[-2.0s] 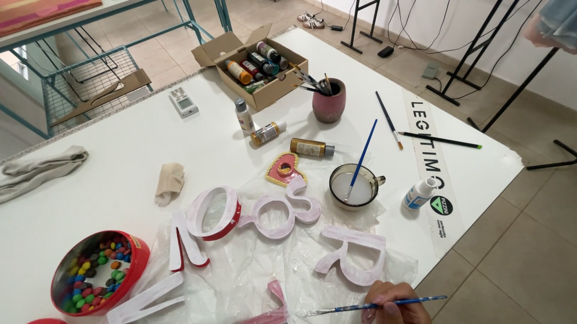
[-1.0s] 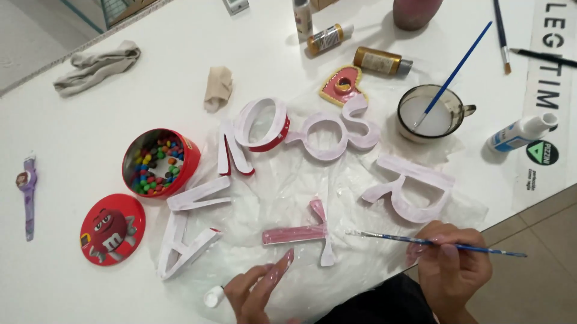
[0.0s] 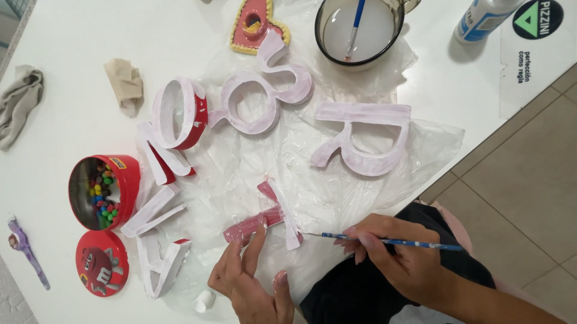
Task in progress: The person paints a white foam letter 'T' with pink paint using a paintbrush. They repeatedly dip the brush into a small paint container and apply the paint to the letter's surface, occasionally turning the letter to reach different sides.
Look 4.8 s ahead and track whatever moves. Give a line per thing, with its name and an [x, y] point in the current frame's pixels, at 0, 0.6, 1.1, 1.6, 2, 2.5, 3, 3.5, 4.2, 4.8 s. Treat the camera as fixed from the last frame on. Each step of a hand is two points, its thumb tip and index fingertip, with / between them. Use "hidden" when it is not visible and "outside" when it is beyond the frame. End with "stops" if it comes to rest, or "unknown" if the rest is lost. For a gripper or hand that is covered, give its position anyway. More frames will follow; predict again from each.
blue paintbrush with white paint stains: [380, 240] [386, 245] [387, 242] [379, 282] [377, 279] [374, 263] [372, 271] [379, 275] [367, 268] [364, 249]
right hand: [365, 234]/[349, 232] [360, 237]/[344, 236] [364, 234]/[346, 234] [359, 271]/[341, 258] [358, 273]/[343, 259] [352, 256]/[345, 263] [346, 264]/[344, 265] [347, 266]/[341, 265] [342, 262]/[338, 268] [339, 243]/[343, 258]

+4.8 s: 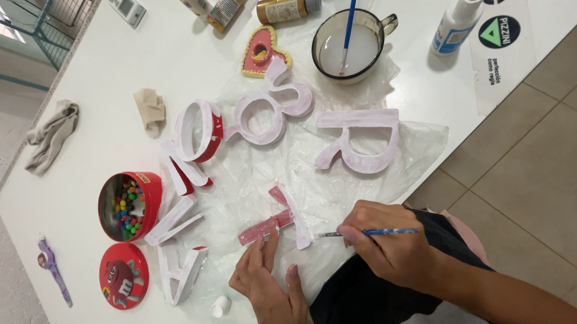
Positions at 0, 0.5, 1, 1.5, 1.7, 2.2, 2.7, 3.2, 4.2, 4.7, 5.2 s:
blue paintbrush with white paint stains: [365, 233] [360, 231] [349, 237] [349, 229] [350, 233] [344, 216] [316, 208] [309, 203] [383, 293] [367, 274] [378, 296]
left hand: [290, 265]/[264, 241] [288, 265]/[262, 240] [287, 265]/[262, 239] [287, 264]/[263, 241] [286, 264]/[263, 240] [283, 264]/[263, 241] [280, 263]/[263, 240] [278, 263]/[264, 241] [300, 257]/[263, 238] [287, 237]/[276, 218] [329, 269]/[260, 242]
right hand: [342, 228]/[347, 245] [336, 229]/[340, 243] [329, 233]/[334, 245] [330, 225]/[333, 241] [331, 226]/[331, 240] [325, 218]/[323, 234] [302, 214]/[315, 227] [297, 208]/[309, 221] [370, 294]/[351, 280] [374, 293]/[366, 280] [358, 287]/[351, 282]

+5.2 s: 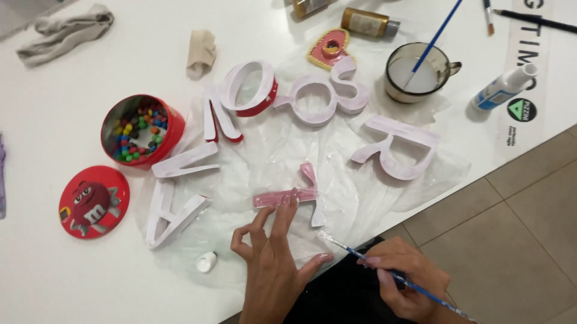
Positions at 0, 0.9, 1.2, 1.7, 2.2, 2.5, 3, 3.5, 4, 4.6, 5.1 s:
blue paintbrush with white paint stains: [397, 277] [390, 268] [392, 267] [399, 277] [390, 262] [389, 262] [390, 268] [417, 256] [399, 245] [413, 243] [384, 278]
left hand: [336, 253]/[291, 204] [339, 257]/[291, 204] [340, 258]/[292, 206] [339, 262]/[294, 209] [341, 258]/[294, 203] [339, 255]/[294, 204] [337, 256]/[293, 206] [321, 236]/[290, 204] [299, 221]/[294, 202] [336, 260]/[290, 210] [339, 261]/[288, 213]
right hand: [378, 266]/[372, 261] [367, 254]/[367, 252] [368, 256]/[369, 252] [377, 264]/[375, 261] [373, 249]/[374, 253] [371, 253]/[368, 250] [371, 254]/[373, 255] [403, 253]/[381, 242] [372, 236]/[369, 232] [385, 236]/[377, 230] [355, 264]/[350, 255]

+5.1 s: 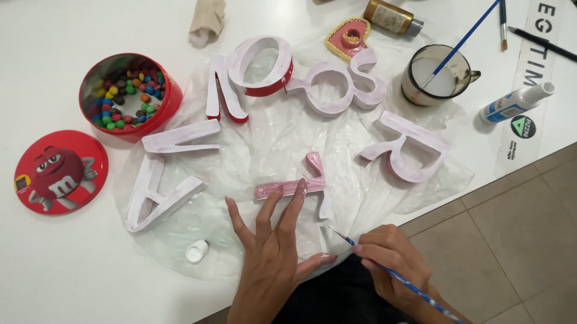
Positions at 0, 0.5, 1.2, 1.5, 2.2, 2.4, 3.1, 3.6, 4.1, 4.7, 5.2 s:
blue paintbrush with white paint stains: [394, 274] [373, 275] [393, 274] [399, 271] [414, 274] [413, 262] [393, 276] [417, 225] [410, 213] [408, 196] [397, 167]
right hand: [365, 259]/[359, 250] [352, 259]/[348, 250] [367, 259]/[360, 248] [372, 256]/[364, 246] [372, 256]/[374, 249] [374, 243]/[375, 237] [368, 259]/[368, 249] [379, 213]/[380, 219] [374, 205]/[373, 209] [379, 187]/[375, 198] [369, 176]/[360, 185]

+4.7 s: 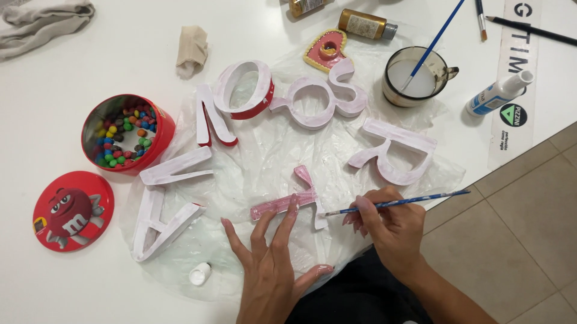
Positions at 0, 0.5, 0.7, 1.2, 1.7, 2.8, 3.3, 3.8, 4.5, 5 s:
blue paintbrush with white paint stains: [394, 203] [377, 177] [322, 176] [352, 167] [355, 160] [459, 210] [445, 218] [440, 221] [432, 233] [458, 255]
pink and white letter T: [298, 200] [298, 200] [298, 200] [298, 200] [298, 200] [299, 203] [299, 204] [298, 206] [277, 222] [276, 230]
left hand: [337, 266]/[290, 217] [338, 267]/[289, 217] [337, 266]/[288, 217] [336, 267]/[289, 217] [338, 265]/[291, 217] [300, 211]/[302, 194] [300, 211]/[302, 193] [300, 214]/[299, 199] [278, 232]/[263, 218] [284, 240]/[266, 223]
right hand: [364, 198]/[363, 208] [350, 189]/[344, 198] [310, 199]/[319, 202] [323, 182]/[327, 184] [337, 178]/[338, 185] [418, 202]/[414, 194] [408, 210]/[409, 199] [405, 214]/[406, 203] [402, 222]/[395, 213] [440, 248]/[401, 247]

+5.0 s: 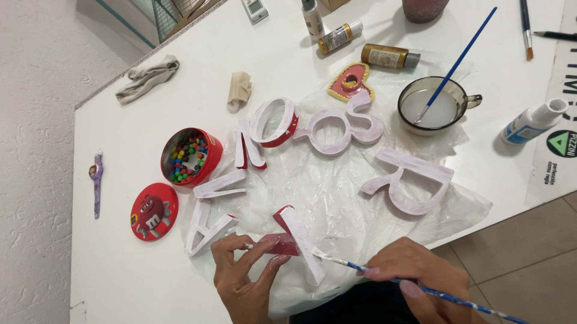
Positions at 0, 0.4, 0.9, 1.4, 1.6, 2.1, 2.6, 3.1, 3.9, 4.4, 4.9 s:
blue paintbrush with white paint stains: [422, 289] [464, 283] [482, 273] [391, 263] [366, 266] [353, 264] [240, 293] [239, 303] [316, 261] [270, 301] [272, 302]
pink and white letter T: [290, 244] [290, 230] [315, 223] stops
small white paint cap: [230, 274] [230, 274] [230, 274] [230, 274] [230, 274] [230, 274] [230, 274] [253, 266] [225, 272] [226, 275] [234, 275]
left hand: [286, 253]/[271, 237] [290, 244]/[272, 232] [300, 212]/[282, 228] [266, 272]/[260, 248] [290, 266]/[272, 263] [261, 265]/[245, 253] [237, 284]/[196, 269] [256, 272]/[225, 254] [237, 272]/[195, 264] [232, 278]/[196, 268] [240, 281]/[199, 269]
right hand: [403, 279]/[370, 273] [450, 271]/[416, 264] [494, 268]/[460, 260] [370, 253]/[361, 246] [352, 258]/[339, 249] [343, 252]/[333, 248] [230, 296]/[225, 292] [218, 299]/[224, 297] [317, 259]/[310, 257] [277, 305]/[265, 295] [265, 301]/[255, 292]

